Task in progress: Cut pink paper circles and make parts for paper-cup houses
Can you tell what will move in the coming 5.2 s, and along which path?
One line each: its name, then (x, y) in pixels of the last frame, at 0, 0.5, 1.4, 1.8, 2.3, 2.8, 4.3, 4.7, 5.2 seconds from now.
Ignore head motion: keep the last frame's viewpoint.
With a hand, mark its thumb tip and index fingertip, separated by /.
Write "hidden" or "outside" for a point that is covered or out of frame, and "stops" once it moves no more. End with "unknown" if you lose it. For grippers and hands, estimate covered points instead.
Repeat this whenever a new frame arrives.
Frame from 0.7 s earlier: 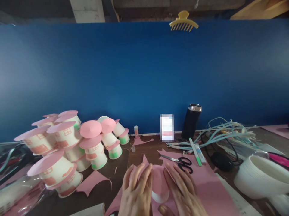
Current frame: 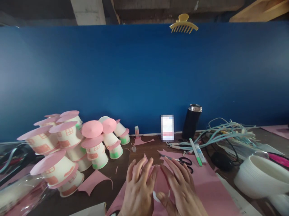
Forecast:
paper-cup house with pink roof: (160, 184) (160, 184) (161, 184) (161, 185) (162, 185) (161, 184) (158, 181) (164, 178) (152, 167)
left hand: (152, 180)/(158, 166) (153, 182)/(156, 164) (153, 182)/(156, 165) (152, 183)/(156, 165) (154, 186)/(157, 168) (158, 189)/(161, 172) (160, 193)/(146, 167) (167, 199)/(157, 173) (144, 165)/(153, 170)
right hand: (158, 191)/(161, 165) (157, 192)/(160, 167) (161, 197)/(167, 166) (162, 202)/(169, 170) (162, 196)/(171, 169) (170, 191)/(166, 174) (170, 191)/(176, 163) (168, 189)/(177, 160) (175, 182)/(175, 160)

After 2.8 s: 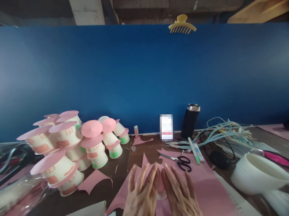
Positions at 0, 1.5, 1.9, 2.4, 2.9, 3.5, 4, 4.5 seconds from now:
paper-cup house with pink roof: (160, 182) (157, 179) (163, 177) (151, 166) (151, 166) (155, 174) (162, 179) (158, 176)
left hand: (157, 188)/(160, 171) (159, 192)/(145, 167) (166, 197)/(156, 172) (143, 165)/(152, 169) (145, 165)/(152, 167) (159, 181)/(154, 170) (164, 191)/(155, 170) (163, 190)/(156, 171)
right hand: (169, 190)/(164, 173) (169, 189)/(175, 162) (166, 188)/(176, 159) (173, 180)/(174, 159) (172, 180)/(172, 163) (176, 177)/(175, 162) (162, 193)/(161, 171) (162, 194)/(163, 169)

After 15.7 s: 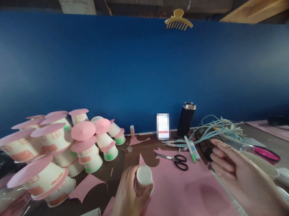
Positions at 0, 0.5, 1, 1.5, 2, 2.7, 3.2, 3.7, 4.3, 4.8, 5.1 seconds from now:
plain white paper cup: (144, 179) (143, 177) (147, 182) (147, 180) (146, 179) (145, 178) (142, 174) (141, 173) (145, 174) stops
white marker with pink tip: hidden hidden hidden hidden hidden hidden hidden (179, 144) (176, 154) (171, 165) (163, 173)
pink marker cap: hidden hidden hidden hidden hidden hidden hidden (165, 152) (162, 164) (159, 184) (149, 190)
white marker with green cap: (190, 149) (190, 149) (190, 149) (190, 149) (190, 150) (186, 142) (189, 145) (194, 151) stops
left hand: (150, 182)/(143, 169) (144, 180)/(135, 165) (148, 183)/(138, 166) (147, 182)/(139, 164) (148, 181)/(139, 165) (147, 181)/(138, 163) (140, 174)/(133, 160) (144, 177)/(134, 159) (148, 179)/(141, 162) (146, 191)/(143, 172) (148, 194)/(149, 198)
right hand: (215, 143)/(215, 143) (217, 134)/(215, 134) (195, 141)/(193, 140) (183, 151)/(184, 150) (187, 145)/(191, 145) (188, 149)/(187, 145) (185, 149)/(183, 148) (187, 136)/(187, 137) (184, 144)/(184, 145) (178, 151)/(177, 153) (169, 166)/(166, 168)

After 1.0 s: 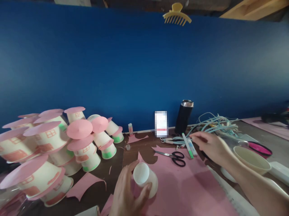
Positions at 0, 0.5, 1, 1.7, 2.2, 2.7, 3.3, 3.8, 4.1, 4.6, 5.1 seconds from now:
plain white paper cup: (145, 179) (145, 177) (144, 176) (143, 174) (140, 171) (139, 170) (143, 171) stops
white marker with pink tip: hidden hidden hidden hidden hidden (177, 140) (174, 150) (168, 162) (161, 169) (170, 174) (187, 147)
pink marker cap: hidden hidden hidden hidden hidden (163, 149) (160, 161) (157, 180) (147, 186) (151, 191) (122, 158)
white marker with green cap: (187, 146) (187, 146) (187, 146) (183, 139) (186, 142) (191, 147) stops
left hand: (146, 180)/(136, 163) (146, 179)/(137, 161) (146, 178)/(138, 162) (145, 177)/(136, 161) (138, 171)/(131, 158) (142, 173)/(133, 156) (146, 175)/(139, 159) (145, 188)/(141, 169) (146, 190)/(148, 194) (147, 196)/(150, 197) (124, 159)/(125, 167)
right hand: (193, 137)/(190, 137) (181, 147)/(182, 147) (185, 142)/(188, 142) (185, 145)/(185, 142) (183, 146)/(181, 144) (185, 132)/(184, 133) (182, 140)/(182, 141) (176, 147)/(175, 150) (167, 162)/(164, 164) (159, 175)/(156, 190) (180, 144)/(175, 150)

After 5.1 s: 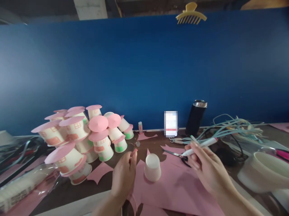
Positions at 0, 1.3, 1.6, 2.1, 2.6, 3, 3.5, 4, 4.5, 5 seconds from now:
white marker with pink tip: (199, 147) (189, 152) (189, 153) (188, 154) (186, 154) (183, 151) (176, 150) (168, 146) (164, 146) (167, 148)
pink marker cap: (133, 153) (146, 153) stops
left hand: (136, 153)/(136, 161) (155, 170)/(150, 153) (154, 171)/(151, 155) (156, 174)/(152, 155) (159, 180)/(154, 156) (158, 179)/(154, 157) (157, 176)/(152, 156) stops
right hand: (191, 143)/(186, 149) (183, 147)/(181, 156) (182, 147)/(179, 156) (180, 148)/(180, 160) (179, 149)/(180, 162) (176, 147)/(178, 153) (168, 147)/(170, 156) (162, 146)/(164, 152) (157, 148)/(157, 152) (159, 150)/(159, 154)

